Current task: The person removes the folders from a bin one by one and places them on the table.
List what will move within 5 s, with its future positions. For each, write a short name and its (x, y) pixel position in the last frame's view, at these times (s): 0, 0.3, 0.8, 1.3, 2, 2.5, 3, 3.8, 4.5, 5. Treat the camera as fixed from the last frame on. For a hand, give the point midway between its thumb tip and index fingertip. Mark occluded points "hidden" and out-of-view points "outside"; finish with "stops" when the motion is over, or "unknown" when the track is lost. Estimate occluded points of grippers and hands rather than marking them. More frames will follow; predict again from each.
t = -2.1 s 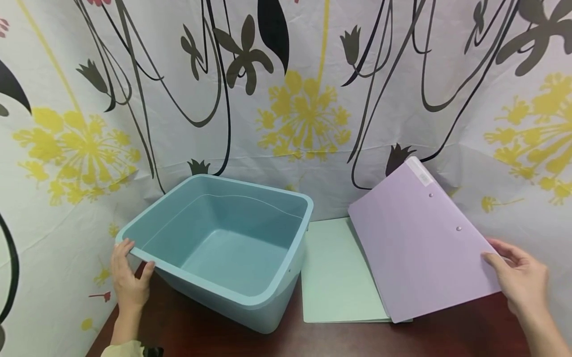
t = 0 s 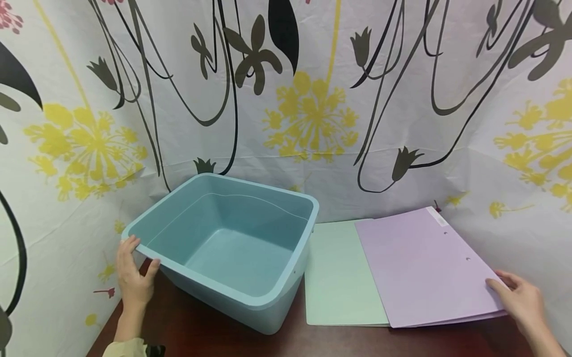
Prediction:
right hand: (493, 273) (494, 278) (491, 284) (490, 285) (490, 285) (490, 284) (480, 275) (467, 271) (463, 270) (459, 269)

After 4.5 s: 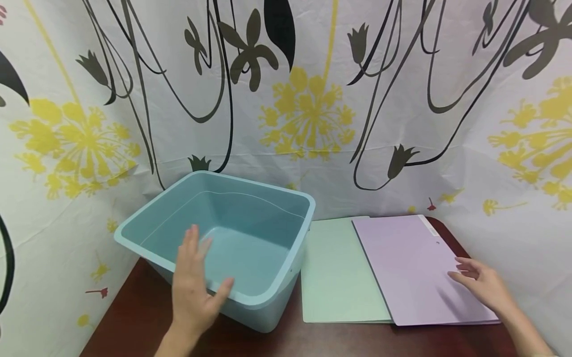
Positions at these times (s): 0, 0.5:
left hand: (224, 257) (308, 305)

